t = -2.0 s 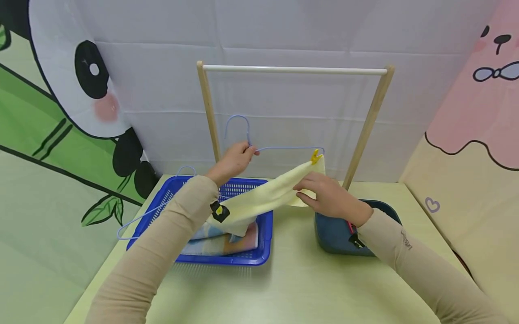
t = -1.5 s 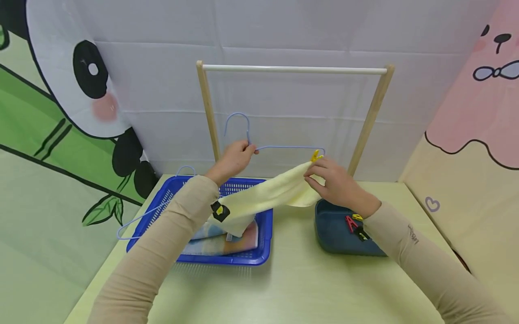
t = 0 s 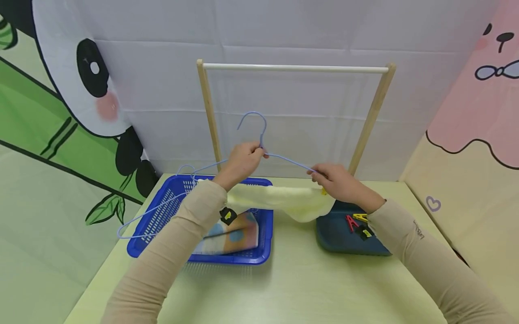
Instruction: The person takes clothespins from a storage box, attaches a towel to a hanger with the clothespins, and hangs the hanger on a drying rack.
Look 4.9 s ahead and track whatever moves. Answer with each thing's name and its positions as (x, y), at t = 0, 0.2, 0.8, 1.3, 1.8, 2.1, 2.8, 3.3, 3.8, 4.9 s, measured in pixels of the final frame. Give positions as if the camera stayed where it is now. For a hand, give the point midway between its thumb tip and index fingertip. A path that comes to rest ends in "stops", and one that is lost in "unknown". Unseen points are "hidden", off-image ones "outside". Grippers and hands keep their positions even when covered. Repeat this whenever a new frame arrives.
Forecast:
blue wire hanger: (263, 151) (264, 151) (266, 149) (274, 139) (287, 124) (292, 119) (300, 101) (301, 96) (300, 95) (299, 109)
pale yellow towel: (277, 199) (279, 199) (281, 198) (288, 195) (296, 189) (300, 184) (305, 171) (306, 168) (306, 167) (306, 175)
yellow clothespin: (324, 191) (325, 192) (328, 191) (335, 187) (347, 177) (351, 173) (355, 161) (355, 157) (354, 156) (351, 166)
left hand: (258, 153) (259, 152) (254, 152) (244, 147) (251, 130) (256, 125) (262, 110) (264, 104) (263, 103) (266, 115)
right hand: (302, 176) (301, 176) (306, 173) (313, 165) (326, 154) (331, 149) (336, 134) (335, 131) (334, 129) (332, 141)

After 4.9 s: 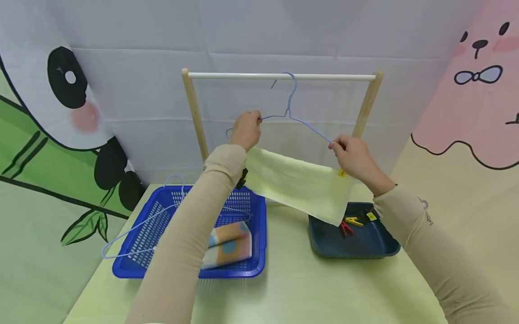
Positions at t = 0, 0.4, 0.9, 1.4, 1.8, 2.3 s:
blue wire hanger: (288, 115) (292, 115) (294, 115) (283, 114) (276, 115) (274, 113)
pale yellow towel: (298, 182) (301, 182) (303, 179) (293, 184) (286, 183) (281, 179)
yellow clothespin: (341, 172) (344, 173) (345, 174) (332, 177) (324, 176) (318, 174)
left hand: (255, 122) (259, 120) (260, 121) (250, 119) (243, 120) (236, 124)
right hand: (322, 147) (326, 147) (326, 148) (313, 150) (305, 150) (303, 153)

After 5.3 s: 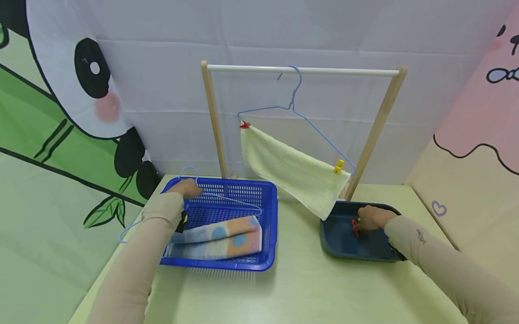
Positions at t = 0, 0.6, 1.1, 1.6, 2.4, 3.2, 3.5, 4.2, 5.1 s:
blue wire hanger: (198, 192) (198, 191) (199, 192) (200, 182) (200, 172) (198, 161) (200, 158) (199, 150) (205, 149)
polka-dot towel: (217, 238) (217, 238) (217, 238) (217, 238) (217, 234) (216, 229) (218, 226) (223, 217) (224, 217)
red clothespin: (357, 228) (354, 224) (354, 224) (354, 228) (353, 225) (346, 228) (343, 226) (327, 224) (300, 207)
left hand: (192, 188) (191, 189) (192, 188) (197, 183) (196, 173) (191, 161) (192, 157) (193, 151) (199, 151)
right hand: (350, 229) (350, 233) (351, 234) (353, 233) (352, 227) (343, 228) (339, 229) (322, 221) (297, 207)

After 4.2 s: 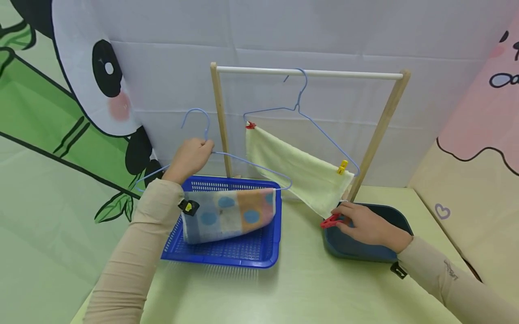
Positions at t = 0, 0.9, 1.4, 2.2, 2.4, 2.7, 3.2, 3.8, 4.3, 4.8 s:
red clothespin: (330, 222) (304, 205) (293, 198) (280, 192) (279, 191) (277, 190) (274, 190) stops
right hand: (325, 220) (301, 205) (290, 201) (275, 195) (274, 194) (273, 192) (269, 192) (267, 192) stops

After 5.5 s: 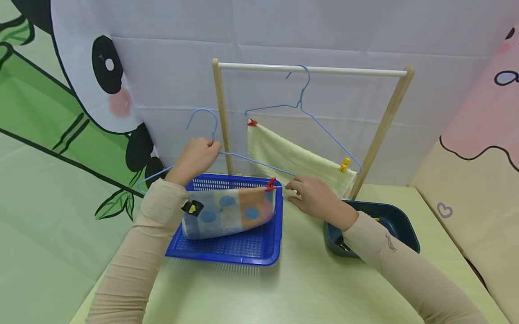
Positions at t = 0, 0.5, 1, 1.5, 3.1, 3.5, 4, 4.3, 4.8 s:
yellow clothespin: (376, 220) (376, 220) (376, 220) (376, 220) (376, 220) (376, 220) (372, 221) (370, 222) (366, 224)
right hand: (280, 196) (295, 208) (307, 219) (322, 226) (362, 220) (363, 220) unknown

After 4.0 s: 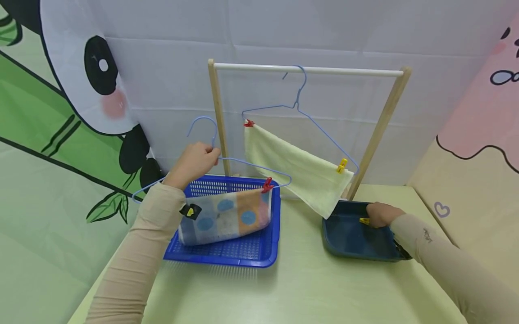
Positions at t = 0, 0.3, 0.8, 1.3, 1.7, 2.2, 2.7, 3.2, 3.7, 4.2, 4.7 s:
blue wire hanger: (214, 155) (213, 156) (213, 156) (213, 157) (213, 157) (213, 155) (212, 152) (212, 150) (209, 145) (207, 140) (202, 134)
polka-dot towel: (225, 216) (225, 217) (225, 217) (225, 218) (225, 218) (224, 217) (224, 215) (224, 214) (224, 208) (224, 205) (224, 201)
red clothespin: (268, 184) (267, 185) (267, 185) (267, 186) (267, 186) (266, 186) (266, 183) (266, 181) (266, 174) (265, 169) (265, 163)
yellow clothespin: (367, 223) (366, 224) (364, 225) (363, 225) (362, 225) (361, 225) (362, 226) (359, 225) (358, 226) (354, 224) (350, 226)
left hand: (210, 158) (210, 159) (210, 159) (209, 160) (209, 160) (209, 159) (209, 156) (209, 154) (208, 147) (207, 143) (202, 137)

